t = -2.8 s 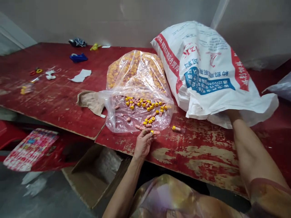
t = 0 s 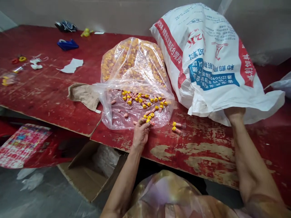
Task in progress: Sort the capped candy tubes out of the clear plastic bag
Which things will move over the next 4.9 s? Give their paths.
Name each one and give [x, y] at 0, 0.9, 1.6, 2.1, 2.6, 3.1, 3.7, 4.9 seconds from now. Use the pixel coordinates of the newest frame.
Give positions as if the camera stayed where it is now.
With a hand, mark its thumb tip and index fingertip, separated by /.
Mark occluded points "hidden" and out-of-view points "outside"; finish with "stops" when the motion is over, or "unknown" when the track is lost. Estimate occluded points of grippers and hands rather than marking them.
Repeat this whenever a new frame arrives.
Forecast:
yellow-capped pink candy tube: [149, 121] [177, 145] [173, 137] [177, 131] stops
yellow-capped pink candy tube: hidden hidden hidden [142, 111] [158, 130] [183, 145] [179, 143] [175, 131]
left hand: [151, 123]/[147, 120] [174, 145]/[178, 140] [145, 109]/[146, 107] [140, 111]/[142, 108] [156, 131]/[154, 129] [181, 144]/[177, 142] [175, 145]/[178, 140] [141, 100]/[140, 99]

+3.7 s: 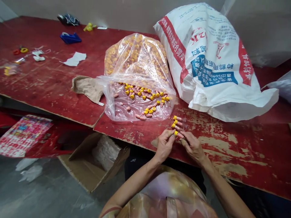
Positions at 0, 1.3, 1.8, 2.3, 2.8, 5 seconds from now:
yellow-capped pink candy tube: [178, 134] [178, 118] stops
yellow-capped pink candy tube: hidden hidden [160, 124] [163, 127] [181, 131] [171, 128]
left hand: [175, 134]/[178, 131] [143, 94]/[142, 93] [160, 125]/[159, 122] [162, 127]/[160, 125] [181, 131]/[179, 127] [155, 119]/[154, 118]
right hand: [182, 140]/[179, 132] [221, 103]/[221, 103] unknown

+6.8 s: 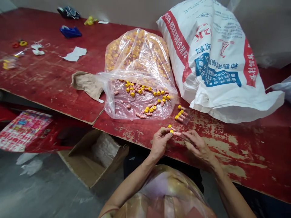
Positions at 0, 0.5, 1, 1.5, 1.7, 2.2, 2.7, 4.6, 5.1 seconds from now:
yellow-capped pink candy tube: [175, 133] [178, 137] [179, 126] stops
yellow-capped pink candy tube: hidden hidden hidden [147, 98] [151, 117] [167, 124] [183, 132] [172, 127] [172, 127]
left hand: [174, 134]/[172, 131] [177, 137]/[179, 133] [154, 96]/[157, 94] [148, 97]/[148, 95] [153, 115]/[151, 113] [169, 124]/[165, 120] [183, 134]/[181, 130] [143, 90]/[145, 90] [145, 99]/[141, 98]
right hand: [188, 142]/[181, 134] [181, 141]/[177, 134] [185, 129]/[185, 123] [214, 100]/[214, 99] unknown

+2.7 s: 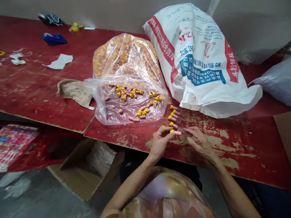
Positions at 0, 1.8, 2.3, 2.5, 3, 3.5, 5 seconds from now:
yellow-capped pink candy tube: [176, 132] [165, 128] stops
yellow-capped pink candy tube: hidden hidden [133, 101] [139, 110] [154, 120] [171, 133] [190, 113]
left hand: [175, 134]/[172, 130] [134, 94]/[136, 93] [136, 102]/[133, 102] [141, 113]/[137, 112] [156, 122]/[153, 119] [170, 133]/[174, 132] [129, 99]/[130, 97]
right hand: [189, 139]/[184, 130] [207, 103]/[206, 102] unknown

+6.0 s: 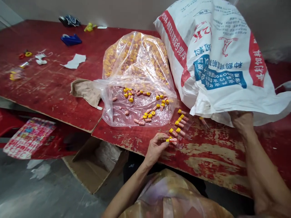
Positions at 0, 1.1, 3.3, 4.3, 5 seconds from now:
yellow-capped pink candy tube: [171, 140] [186, 151] [199, 127] stops
yellow-capped pink candy tube: hidden hidden [163, 133] [186, 149] [195, 131]
left hand: [171, 143]/[169, 140] [178, 153]/[185, 151] [164, 135]/[160, 131] [183, 153]/[187, 147] [146, 98]/[149, 95]

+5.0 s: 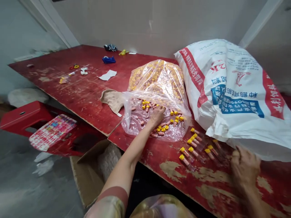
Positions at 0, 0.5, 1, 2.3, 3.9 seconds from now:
yellow-capped pink candy tube: hidden hidden [166, 133] [204, 176] [214, 158]
left hand: [161, 111]/[164, 109] [156, 111]/[156, 111] [166, 134]/[163, 131] [205, 179]/[212, 175] [158, 123]/[154, 122]

